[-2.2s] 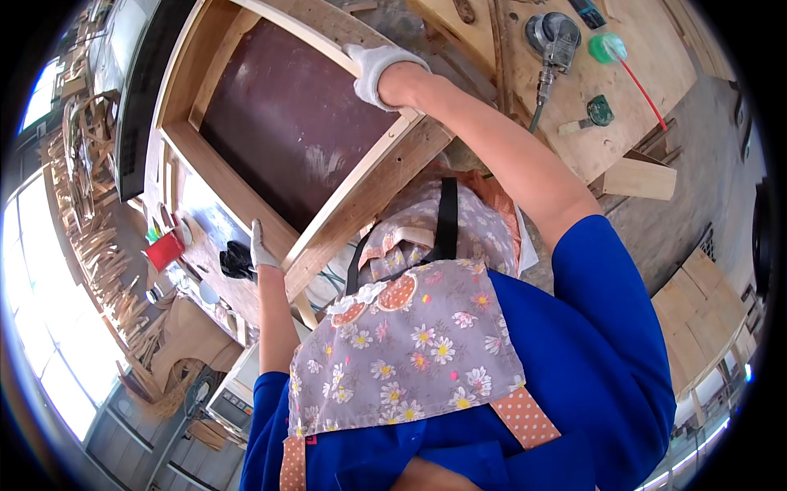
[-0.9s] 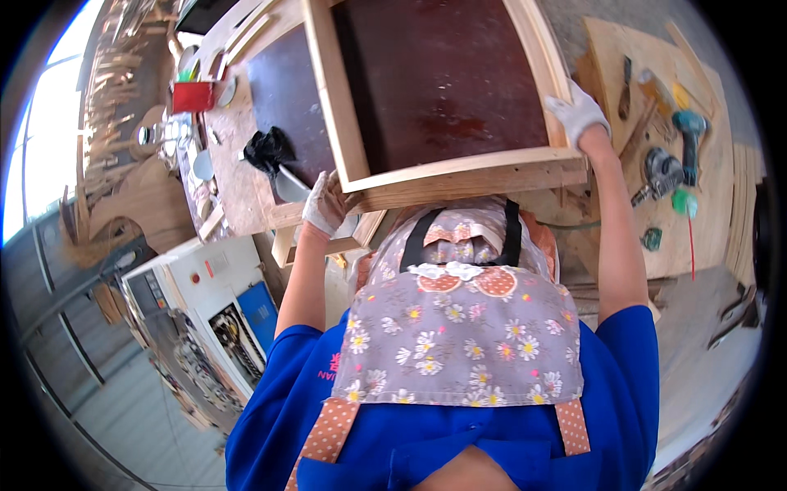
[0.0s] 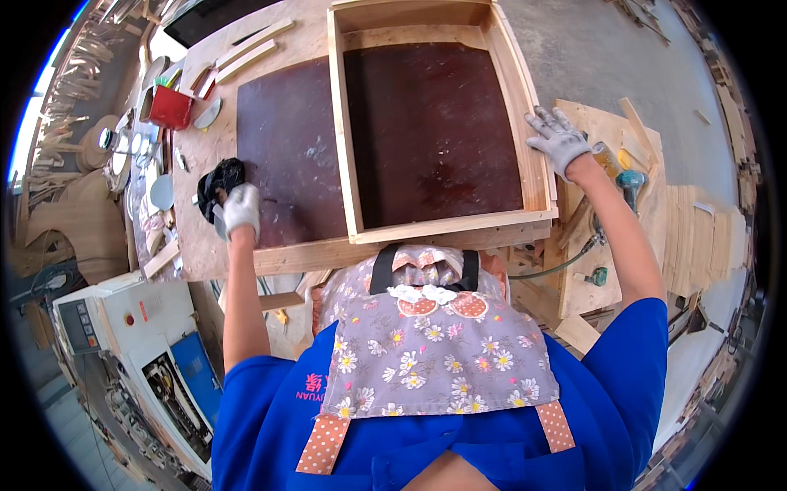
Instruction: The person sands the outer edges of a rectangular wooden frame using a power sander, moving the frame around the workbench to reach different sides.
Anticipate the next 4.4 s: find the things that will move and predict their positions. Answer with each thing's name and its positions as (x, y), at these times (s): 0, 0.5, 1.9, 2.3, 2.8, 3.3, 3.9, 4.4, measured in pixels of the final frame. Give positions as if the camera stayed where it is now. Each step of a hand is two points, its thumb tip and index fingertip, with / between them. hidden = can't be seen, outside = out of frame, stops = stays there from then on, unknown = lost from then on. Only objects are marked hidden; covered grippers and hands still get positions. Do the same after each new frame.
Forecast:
rectangular wooden frame: (439, 120) (432, 101) (430, 156) (383, 147) (353, 138) (362, 133) (401, 133) (421, 112)
left hand: (258, 192)/(252, 188) (303, 175)/(320, 175) (270, 162)/(262, 145) (216, 149)/(229, 156) (209, 145)/(225, 155) (208, 152)/(220, 155) (256, 252)/(259, 248) (304, 158)/(304, 147)
right hand: (544, 147)/(532, 140) (533, 150)/(525, 143) (457, 234)/(452, 221) (577, 196)/(574, 192) (538, 191)/(524, 194) (536, 193)/(523, 194) (540, 143)/(520, 135) (553, 167)/(545, 159)

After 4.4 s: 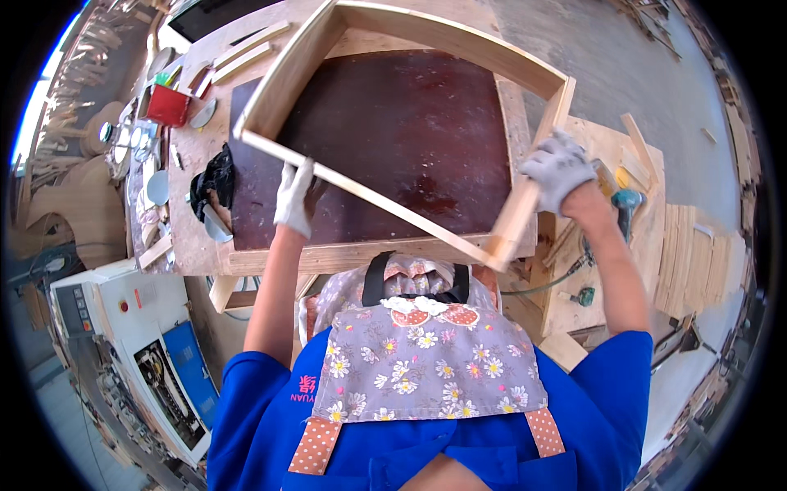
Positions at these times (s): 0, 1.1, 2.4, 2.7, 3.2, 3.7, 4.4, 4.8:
rectangular wooden frame: (412, 129) (420, 158) (417, 156) (417, 158) (411, 160) (414, 160) (406, 144) (420, 134)
left hand: (305, 167)/(306, 157) (323, 167)/(318, 147) (312, 168)/(307, 149) (312, 168)/(306, 152) (312, 168)/(309, 157) (316, 168)/(312, 161) (289, 209)/(305, 206) (259, 215)/(274, 208)
right hand: (536, 181)/(529, 174) (522, 199)/(526, 188) (524, 200)/(525, 194) (519, 207)/(522, 204) (504, 214)/(512, 200) (504, 215)/(511, 204) (551, 141)/(545, 137) (498, 142)/(512, 127)

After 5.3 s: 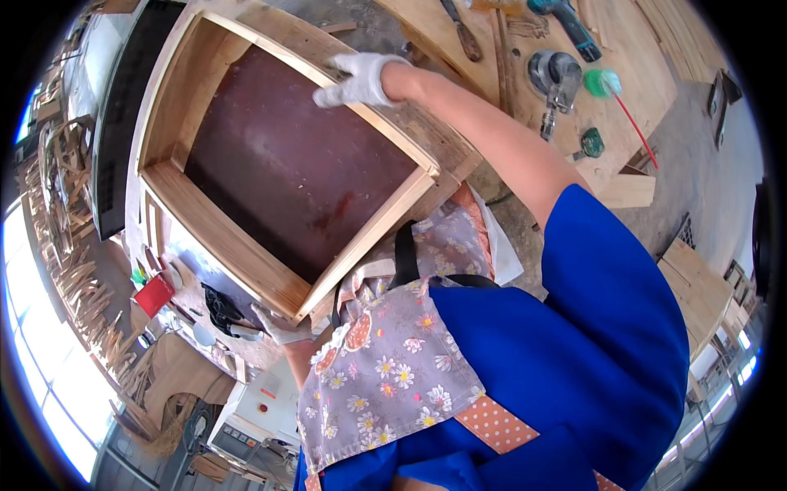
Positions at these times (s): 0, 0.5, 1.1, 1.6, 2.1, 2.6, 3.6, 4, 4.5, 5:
rectangular wooden frame: (283, 160) (277, 167) (265, 169) (265, 175) (281, 162) (279, 166) (292, 162) (301, 189) (283, 172) (272, 177)
left hand: (253, 312)/(270, 289) (242, 309)/(253, 288) (248, 302)/(261, 284) (252, 299)/(265, 279) (265, 305)/(281, 283) (275, 314)/(288, 291) (285, 291)/(303, 276) (263, 292)/(278, 273) (244, 299)/(265, 278) (220, 276)/(234, 257)
right hand: (318, 102)/(333, 64) (340, 73)/(357, 53) (310, 101)/(336, 48) (331, 93)/(344, 73) (224, 22)/outside (241, 6)/outside (251, 9)/(265, 2) (354, 119)/(353, 87) (398, 99)/(402, 88) (413, 117)/(417, 128)

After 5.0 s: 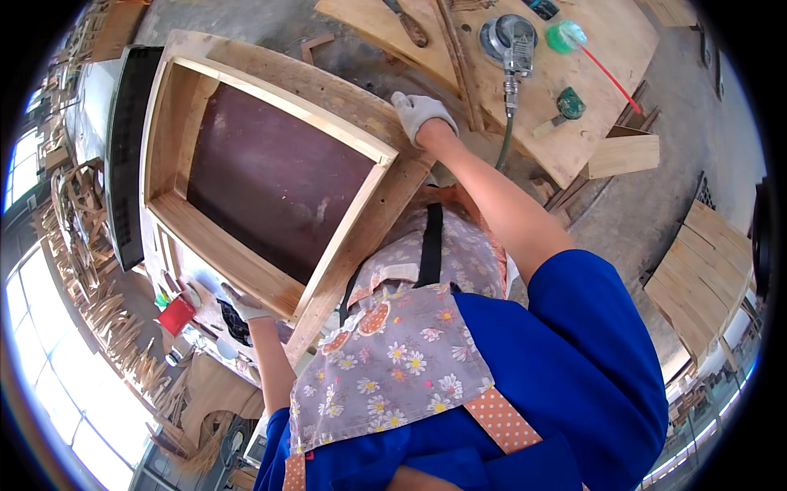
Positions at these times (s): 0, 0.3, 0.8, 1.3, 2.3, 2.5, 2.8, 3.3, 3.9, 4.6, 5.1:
rectangular wooden frame: (264, 178) (266, 176) (288, 173) (236, 198) (299, 178) (297, 182) (304, 179) (296, 189) (280, 207) (303, 186) (281, 220)
left hand: (222, 284)/(236, 263) (224, 282)/(235, 261) (282, 311)/(304, 286) (255, 323)/(266, 295) (239, 282)/(223, 270) (240, 291)/(219, 282) (244, 294)/(223, 284) (207, 314)/(223, 299) (213, 324)/(231, 309) (239, 337)/(255, 313) (293, 355)/(307, 326)
right hand: (397, 94)/(405, 106) (400, 88)/(410, 99) (354, 55)/(362, 47) (304, 119)/(296, 111) (403, 199)/(398, 186) (402, 205)/(399, 193) (407, 204)/(404, 191) (462, 75)/(457, 71) (430, 93)/(433, 102) (353, 54)/(348, 31) (365, 30)/(314, 48)

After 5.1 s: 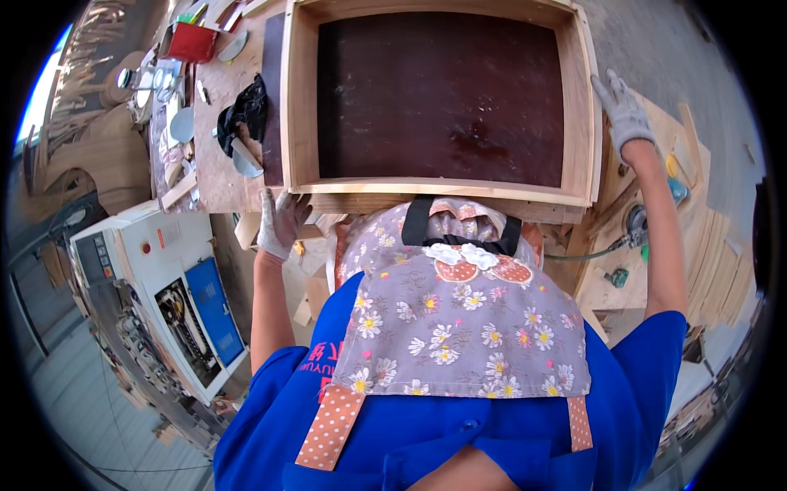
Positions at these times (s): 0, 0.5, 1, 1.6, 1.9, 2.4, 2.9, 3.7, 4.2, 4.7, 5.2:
rectangular wooden frame: (440, 98) (435, 76) (456, 69) (478, 83) (485, 87) (477, 88) (457, 78) (418, 62) (473, 76) (477, 85) (474, 96)
left hand: (261, 193)/(299, 183) (275, 151)/(293, 132) (368, 91)/(344, 59) (362, 99)/(352, 61) (371, 97)/(360, 59) (365, 86)/(344, 59) (326, 59)/(336, 65) (330, 69)/(335, 84) (336, 70)/(335, 79) (352, 72)/(353, 84) (342, 150)/(372, 155)
right hand: (618, 114)/(593, 78) (593, 124)/(582, 119) (463, 170)/(468, 153) (511, 194)/(507, 187) (511, 200)/(511, 185) (566, 151)/(573, 154) (598, 165)/(592, 162) (574, 177)/(566, 178) (584, 140)/(579, 133) (572, 200)/(564, 181) (585, 167)/(583, 163)

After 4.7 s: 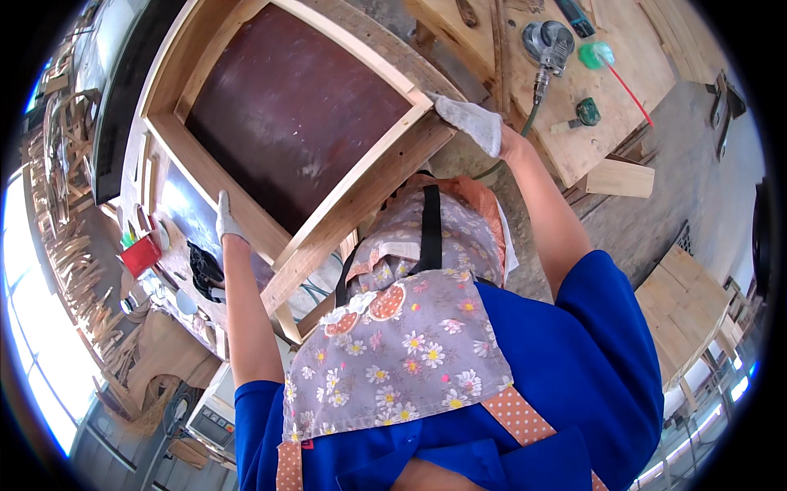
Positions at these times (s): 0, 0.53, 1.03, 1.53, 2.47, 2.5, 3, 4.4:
rectangular wooden frame: (285, 117) (291, 127) (279, 106) (228, 129) (277, 138) (273, 136) (287, 143) (248, 167)
left hand: (224, 192)/(238, 192) (263, 247)/(291, 225) (282, 243)/(309, 225) (296, 198)/(281, 200) (233, 240)/(225, 228) (230, 239)/(222, 226) (224, 238)/(220, 229) (179, 278)/(198, 269)
right hand: (443, 111)/(426, 98) (429, 68)/(434, 62) (433, 72)/(442, 61) (333, 191)/(362, 174) (432, 70)/(444, 61) (424, 66)/(438, 55) (422, 82)/(437, 67) (437, 83)/(431, 95)

